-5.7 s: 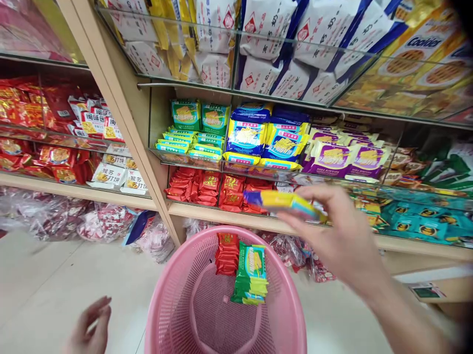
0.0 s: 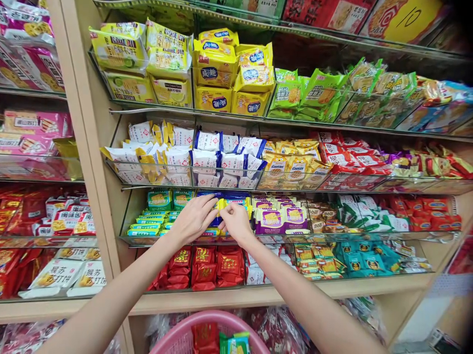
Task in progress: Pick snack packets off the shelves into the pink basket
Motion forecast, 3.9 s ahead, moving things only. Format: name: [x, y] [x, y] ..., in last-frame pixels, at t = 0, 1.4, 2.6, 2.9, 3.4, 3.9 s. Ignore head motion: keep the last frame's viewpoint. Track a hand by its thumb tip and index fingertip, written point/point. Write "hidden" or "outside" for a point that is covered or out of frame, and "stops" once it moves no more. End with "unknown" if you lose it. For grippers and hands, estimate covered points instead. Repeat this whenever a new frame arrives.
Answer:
blue and yellow cracker packet: [232, 206] [211, 216] outside outside outside outside
left hand: [216, 213]/[218, 201] [190, 234]/[192, 222] outside outside outside outside
right hand: [220, 212]/[224, 215] [229, 216]/[231, 217] outside outside outside outside

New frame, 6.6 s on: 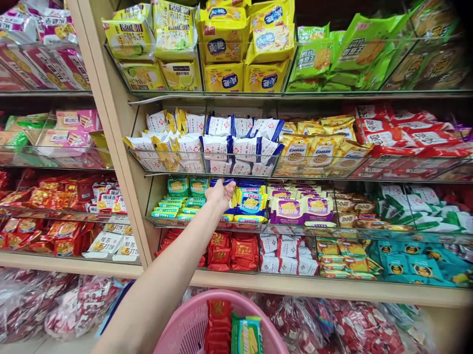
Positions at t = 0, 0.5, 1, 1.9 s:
blue and yellow cracker packet: [222, 183] [224, 188] [219, 281] outside
left hand: [224, 178]/[227, 180] [224, 185]/[227, 193] [217, 299]/[219, 326] outside

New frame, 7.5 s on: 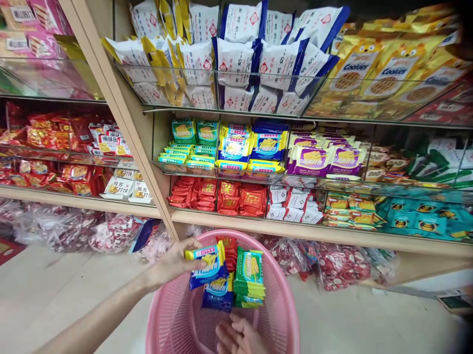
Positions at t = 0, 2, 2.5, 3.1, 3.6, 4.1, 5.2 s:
blue and yellow cracker packet: [207, 264] [222, 279] [215, 282] stops
blue and yellow cracker packet: [234, 148] [234, 148] [234, 148] [234, 146] [237, 142] [237, 142] [211, 275]
left hand: [210, 264]/[204, 254] [217, 285]/[214, 253] [228, 163]/[231, 155] [224, 151]/[234, 137] [225, 150]/[231, 137] [226, 146]/[230, 137] [208, 267]/[206, 265]
right hand: [232, 318]/[232, 316] [233, 295]/[228, 298] [228, 262]/[222, 264] [259, 220]/[258, 210] [238, 148]/[249, 130] [236, 144]/[241, 136] [249, 273]/[255, 255]

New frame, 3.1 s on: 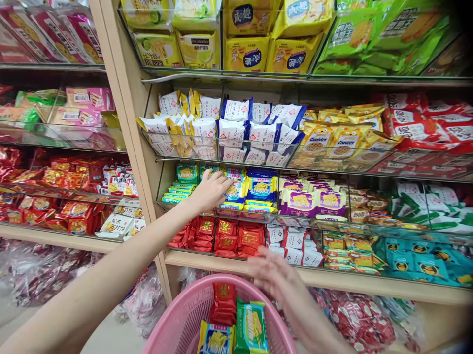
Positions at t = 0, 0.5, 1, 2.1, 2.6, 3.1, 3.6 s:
blue and yellow cracker packet: [234, 188] [235, 185] [234, 185] [206, 336] [216, 335] [217, 331] [220, 321]
left hand: [225, 193]/[233, 182] [225, 193]/[231, 181] [226, 190]/[230, 182] [205, 325]/[202, 322] [217, 322]/[211, 319] [211, 324]/[211, 316] outside/[215, 318]
right hand: [258, 266]/[257, 254] [237, 191]/[246, 175] [235, 188]/[240, 181] [251, 334]/[257, 308] [254, 341]/[260, 312] outside/[245, 313] [251, 353]/[243, 317]

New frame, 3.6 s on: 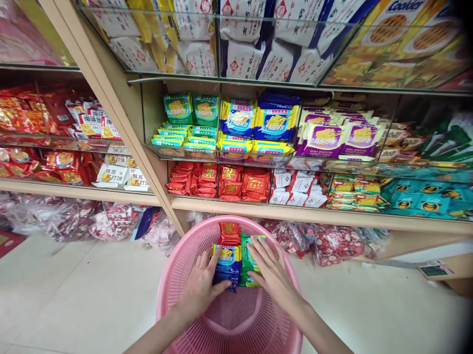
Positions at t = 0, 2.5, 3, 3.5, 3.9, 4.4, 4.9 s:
left hand: [226, 278]/[221, 247] [232, 121]/[243, 114] [233, 127]/[243, 96] [232, 126]/[242, 100] [233, 121]/[241, 104] [235, 117]/[244, 104] [232, 120]/[237, 112]

